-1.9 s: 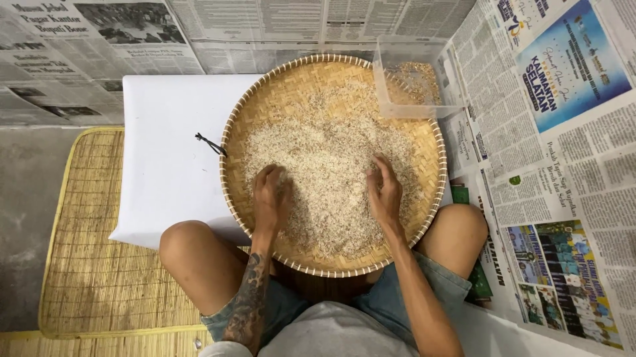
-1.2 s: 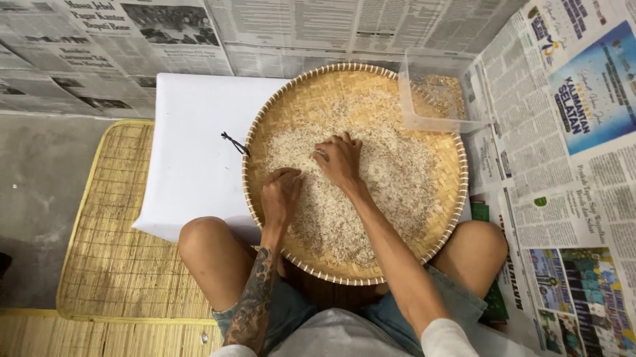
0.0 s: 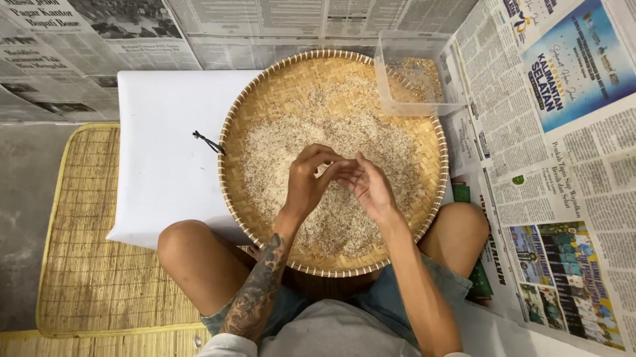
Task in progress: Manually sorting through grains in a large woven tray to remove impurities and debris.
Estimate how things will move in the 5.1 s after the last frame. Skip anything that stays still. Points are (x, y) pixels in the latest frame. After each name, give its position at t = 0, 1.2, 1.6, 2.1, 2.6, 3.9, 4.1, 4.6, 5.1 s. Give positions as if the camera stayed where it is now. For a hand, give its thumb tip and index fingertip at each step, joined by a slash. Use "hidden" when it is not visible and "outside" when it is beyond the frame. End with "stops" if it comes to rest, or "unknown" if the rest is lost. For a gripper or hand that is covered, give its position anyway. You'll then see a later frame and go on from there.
left hand: (343, 163)/(342, 162) (318, 155)/(322, 146) (349, 204)/(343, 175) (364, 190)/(373, 163) (289, 175)/(283, 155) (327, 170)/(325, 172) (338, 174)/(336, 174) (341, 178)/(335, 163) (341, 200)/(337, 167)
right hand: (362, 154)/(343, 163) (375, 158)/(351, 155) (450, 59)/(448, 42) (394, 157)/(395, 148) (316, 172)/(309, 155) (381, 151)/(377, 152) (381, 159)/(375, 160) (351, 172)/(342, 174) (343, 184)/(334, 192)

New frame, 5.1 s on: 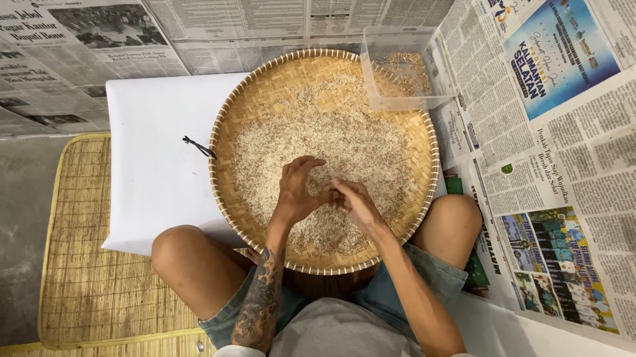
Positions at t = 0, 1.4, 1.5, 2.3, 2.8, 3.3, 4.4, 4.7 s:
left hand: (332, 196)/(326, 163) (350, 157)/(334, 137) (373, 168)/(366, 143) (294, 179)/(295, 169) (305, 182)/(306, 170) (356, 197)/(359, 180) (382, 169)/(387, 158) (348, 150)/(348, 130)
right hand: (334, 180)/(325, 189) (398, 164)/(391, 162) (399, 161)/(395, 158) (330, 167)/(329, 156) (414, 144)/(399, 139) (434, 138)/(396, 126) (407, 146)/(376, 135) (421, 102)/(413, 108)

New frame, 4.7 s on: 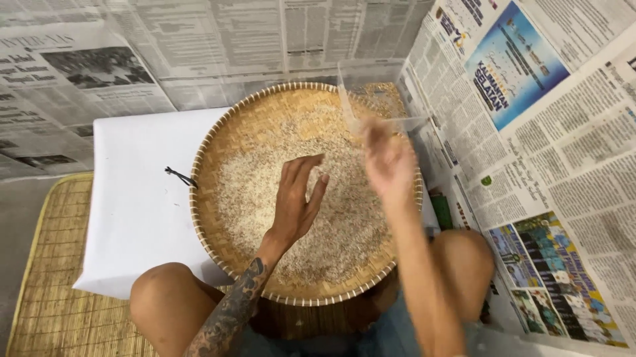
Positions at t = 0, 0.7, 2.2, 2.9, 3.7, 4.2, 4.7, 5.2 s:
left hand: (326, 175)/(325, 156) (333, 222)/(308, 171) (262, 193)/(246, 160) (257, 192)/(238, 159) (264, 197)/(248, 167) (291, 188)/(293, 182) (292, 180)/(290, 179) (295, 174)/(295, 170)
right hand: (395, 130)/(387, 135) (340, 146)/(340, 134) (305, 179)/(287, 164) (287, 180)/(272, 162) (303, 195)/(297, 167) (321, 183)/(311, 173) (304, 177)/(306, 178) (323, 165)/(311, 170)

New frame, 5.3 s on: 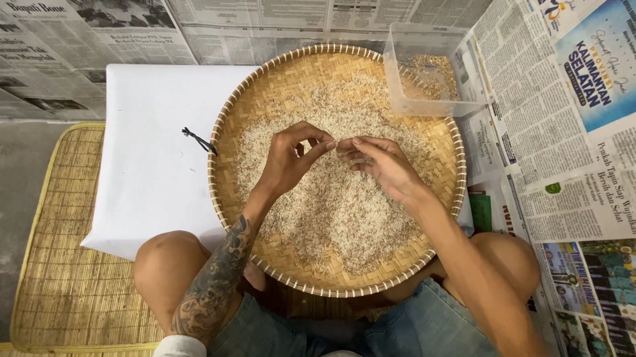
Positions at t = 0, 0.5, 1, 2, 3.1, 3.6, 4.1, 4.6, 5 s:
left hand: (331, 146)/(332, 141) (335, 153)/(341, 151) (338, 157)/(338, 155) (349, 166)/(341, 160) (338, 163)/(342, 145) (280, 159)/(268, 147) (342, 175)/(346, 156) (349, 186)/(354, 161) (294, 153)/(291, 150)
right hand: (359, 141)/(343, 143) (352, 149)/(338, 154) (363, 136)/(340, 146) (366, 146)/(338, 154) (349, 139)/(337, 123) (279, 183)/(269, 156) (390, 156)/(375, 145) (388, 162)/(379, 154) (359, 173)/(348, 165)

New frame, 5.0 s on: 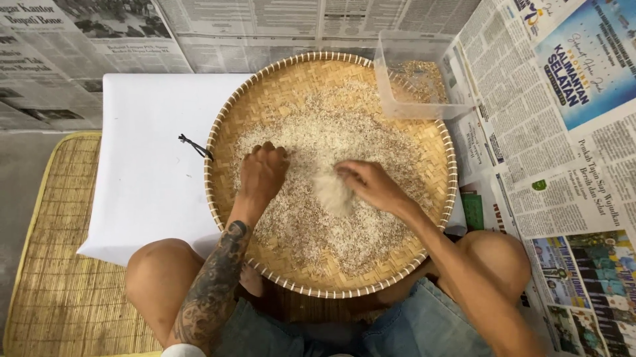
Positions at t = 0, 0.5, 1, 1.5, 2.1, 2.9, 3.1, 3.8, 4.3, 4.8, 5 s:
left hand: (284, 160)/(281, 157) (282, 170)/(278, 167) (322, 201)/(329, 181) (284, 164)/(286, 160) (271, 174)/(272, 170) (325, 165)/(329, 158) (327, 166)/(329, 162) (317, 152)/(318, 153) (321, 162)/(324, 159) (318, 171)/(315, 141) (346, 194)/(351, 162)
right hand: (347, 178)/(336, 170) (308, 198)/(303, 166) (350, 170)/(341, 163) (338, 178)/(337, 176) (282, 191)/(286, 190) (342, 163)/(334, 161) (340, 165)/(333, 165) (355, 149)/(344, 153) (335, 162)/(330, 166) (359, 118)/(364, 122) (419, 57)/(431, 56)

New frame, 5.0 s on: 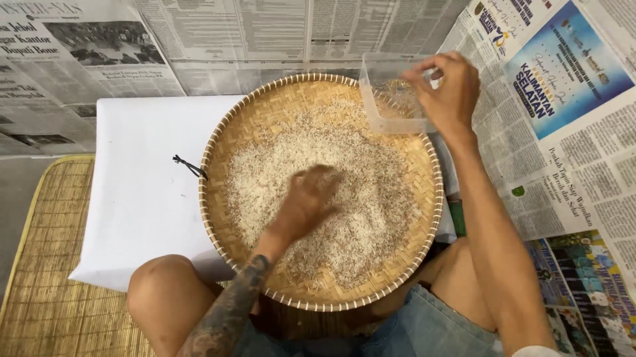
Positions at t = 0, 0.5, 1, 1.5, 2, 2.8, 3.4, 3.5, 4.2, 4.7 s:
left hand: (343, 204)/(347, 173) (315, 180)/(306, 157) (298, 174)/(288, 153) (300, 181)/(299, 178) (300, 176)/(298, 171) (303, 177)/(300, 175) (296, 173)/(295, 174) (299, 170)/(298, 171) (324, 169)/(329, 170) (333, 178)/(331, 174)
right hand: (406, 76)/(417, 75) (364, 153)/(363, 150) (313, 172)/(301, 165) (383, 159)/(378, 157) (351, 140)/(352, 133) (343, 173)/(336, 167) (335, 159)/(333, 158) (345, 159)/(343, 160) (355, 167)/(347, 167) (340, 176)/(334, 178)

